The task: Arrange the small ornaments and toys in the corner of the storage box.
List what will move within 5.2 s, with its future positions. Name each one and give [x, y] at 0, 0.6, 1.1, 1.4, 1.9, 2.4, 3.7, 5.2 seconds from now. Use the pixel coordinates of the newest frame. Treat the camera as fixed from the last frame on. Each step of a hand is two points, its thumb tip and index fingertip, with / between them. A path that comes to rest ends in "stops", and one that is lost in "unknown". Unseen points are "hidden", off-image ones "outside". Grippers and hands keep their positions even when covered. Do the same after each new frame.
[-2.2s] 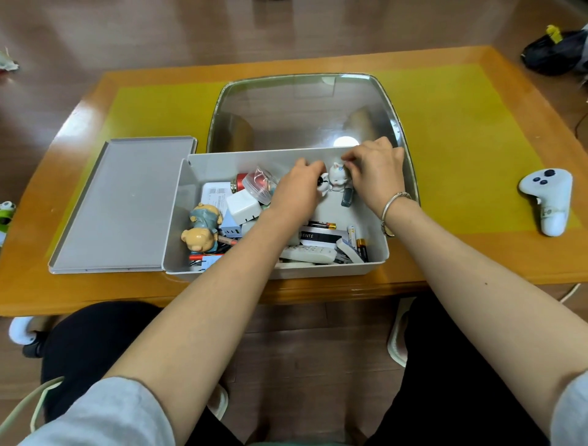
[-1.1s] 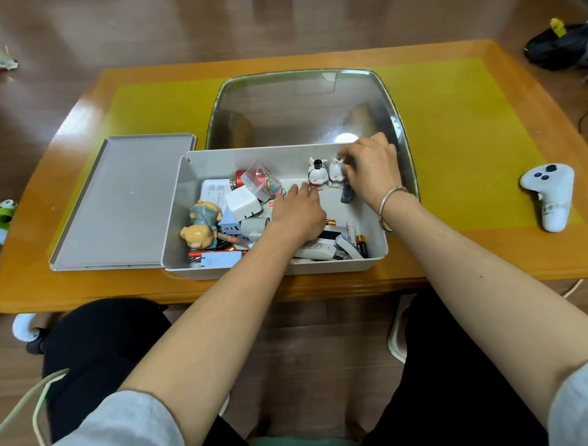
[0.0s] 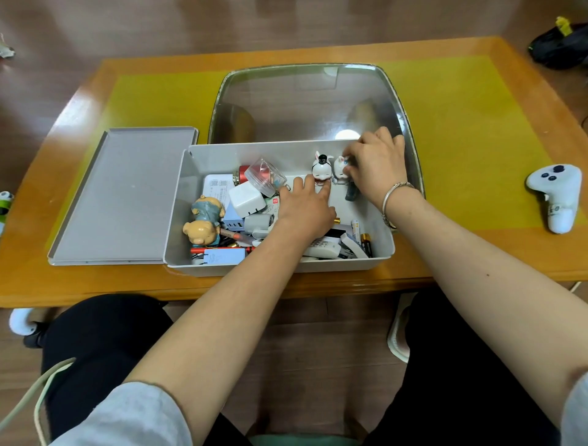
left hand: [332, 202]/[326, 174] [336, 202]/[327, 174] [332, 204]/[322, 187] [347, 208]/[353, 187] [344, 213]/[354, 191] [333, 184]/[333, 175] [328, 167]/[325, 156] [323, 167]/[323, 154]
right hand: [349, 162]/[350, 152] [352, 160]/[348, 154] [358, 163]/[351, 150] [375, 163]/[360, 155] [376, 160]/[360, 157] [357, 155]/[355, 145] [360, 152]/[351, 150] [355, 155]/[347, 151]

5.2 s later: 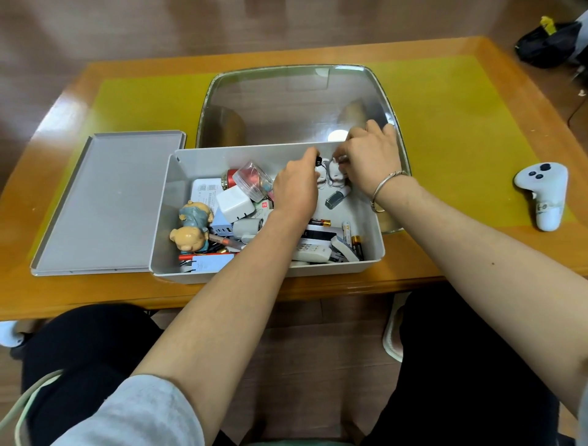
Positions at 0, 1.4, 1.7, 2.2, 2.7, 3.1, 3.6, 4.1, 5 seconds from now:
left hand: [313, 169]/[312, 156] [344, 214]/[338, 210] [338, 213]/[333, 200] [346, 215]/[335, 188] [326, 209]/[321, 190] [323, 208]/[318, 180] [326, 212]/[326, 182] [301, 186]/[312, 162] [324, 191]/[324, 183]
right hand: [344, 157]/[336, 153] [355, 154]/[346, 150] [356, 154]/[346, 151] [342, 164]/[339, 154] [349, 168]/[349, 159] [364, 180]/[349, 168] [363, 180]/[348, 170] [343, 168]/[343, 155] [355, 153]/[348, 147]

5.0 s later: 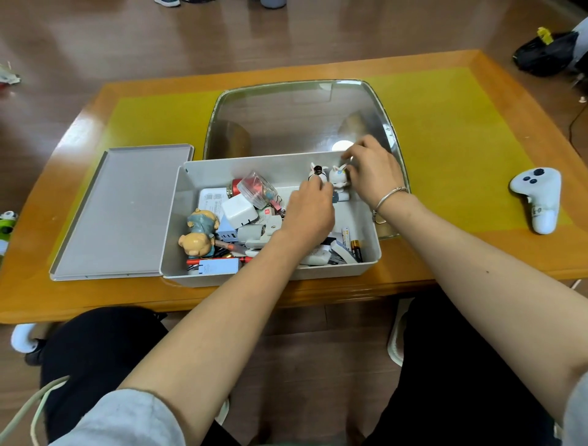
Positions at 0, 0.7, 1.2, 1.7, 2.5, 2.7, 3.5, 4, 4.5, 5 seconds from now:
orange pig figurine in blue clothes: [199, 233] [199, 233] [199, 233] [192, 233] [190, 227] [192, 215] [300, 174] [316, 171] [325, 168] [326, 166]
clear plastic container: [257, 189] [257, 189] [257, 189] [257, 189] [257, 189] [257, 189] [259, 197] [227, 204] [172, 216] [172, 216]
left hand: [324, 198]/[324, 190] [322, 210]/[324, 197] [179, 226]/[174, 201] [161, 231]/[165, 216] [167, 216]/[165, 205] [176, 201]/[169, 193] [274, 201]/[263, 178] [231, 226]/[232, 211] [316, 220]/[302, 198] [309, 245]/[294, 222]
right hand: [352, 162]/[346, 157] [342, 166]/[338, 159] [248, 212]/[247, 201] [186, 254]/[197, 218] [204, 256]/[179, 200] [204, 247]/[179, 187] [305, 192]/[306, 167] [322, 190]/[324, 163] [332, 188]/[332, 161] [332, 187]/[334, 161]

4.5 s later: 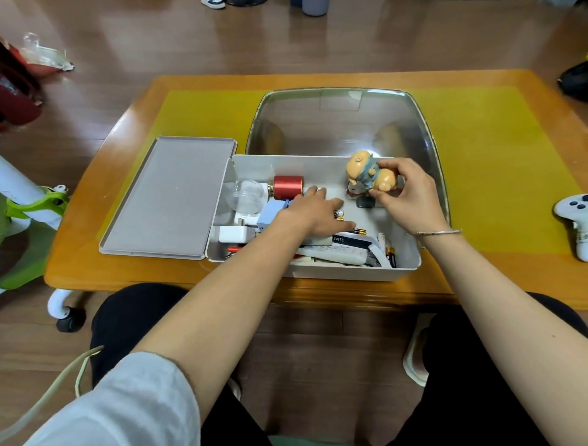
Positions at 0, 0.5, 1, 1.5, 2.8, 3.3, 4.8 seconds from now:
orange pig figurine in blue clothes: [369, 173] [371, 171] [371, 172] [370, 173] [316, 198] [326, 195] [326, 195]
left hand: [354, 223]/[339, 201] [347, 246]/[330, 223] [361, 215]/[331, 197] [352, 239]/[323, 213] [337, 233]/[309, 212] [357, 231]/[331, 193] [363, 235]/[330, 194]
right hand: [374, 192]/[378, 167] [374, 191]/[380, 166] [376, 191]/[380, 165] [375, 194]/[379, 167] [331, 202]/[323, 190] [362, 181]/[363, 165] [385, 181]/[383, 173]

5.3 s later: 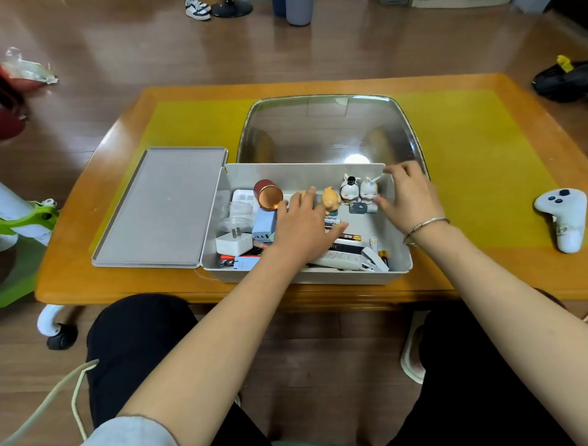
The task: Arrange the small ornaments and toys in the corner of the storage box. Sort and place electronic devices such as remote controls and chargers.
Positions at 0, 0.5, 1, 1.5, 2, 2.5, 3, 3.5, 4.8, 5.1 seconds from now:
clear plastic container: [238, 216] [238, 216] [238, 216] [238, 216] [243, 218] [232, 202] [268, 218] stops
red bottle with gold cap: [268, 194] [268, 194] [268, 194] [268, 194] [268, 194] [268, 194] [268, 194] [246, 194] [243, 198] [246, 206]
gray plastic gadget: hidden [305, 236] [305, 236] [305, 236] [300, 238] [294, 232] [284, 246] stops
left hand: [344, 220]/[323, 201] [243, 212]/[230, 185] [224, 244]/[217, 218] [228, 243]/[214, 210] [246, 226]/[234, 195] [238, 204]/[217, 188] [223, 203]/[221, 190] [223, 204]/[213, 185] [250, 202]/[238, 181] [259, 209]/[243, 195]
right hand: [377, 197]/[386, 171] [393, 209]/[397, 202] [371, 207]/[369, 196] [348, 242]/[335, 232] [302, 255]/[302, 219] [286, 247]/[299, 221] [288, 201]/[284, 199] [241, 169]/[251, 188] [246, 187]/[249, 192] [248, 187]/[250, 188]

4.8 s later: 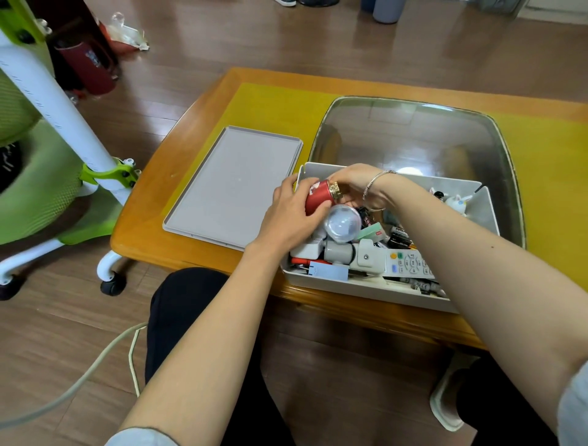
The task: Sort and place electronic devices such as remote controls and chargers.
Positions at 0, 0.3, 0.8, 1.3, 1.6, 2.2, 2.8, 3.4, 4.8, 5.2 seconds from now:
red bottle with gold cap: [321, 196] [322, 204] [326, 193] [339, 210] stops
black and white pocket WiFi device: hidden [316, 183] [419, 182] [474, 230] [508, 233] [524, 230] [537, 231] [530, 229] stops
white remote control: [404, 264] [404, 264] [404, 264] [404, 264] [404, 264] [428, 232] [401, 230] stops
slim white box with black label: [418, 266] [418, 266] [418, 266] [418, 266] [418, 266] [418, 266] [433, 271] hidden hidden [311, 170]
left hand: [326, 201]/[317, 177] [333, 211]/[319, 193] [320, 199]/[317, 174] [428, 206]/[419, 196] [456, 229]/[441, 202] [388, 222]/[420, 203] [438, 284]/[448, 251] [417, 279]/[421, 273] [368, 195]/[346, 169] [369, 176]/[370, 160]
right hand: [322, 185]/[323, 190] [324, 185]/[325, 186] [432, 183]/[431, 170] [457, 237]/[471, 228] [481, 240]/[492, 225] [490, 236]/[507, 224] [499, 235]/[517, 226] [494, 235]/[511, 226] stops

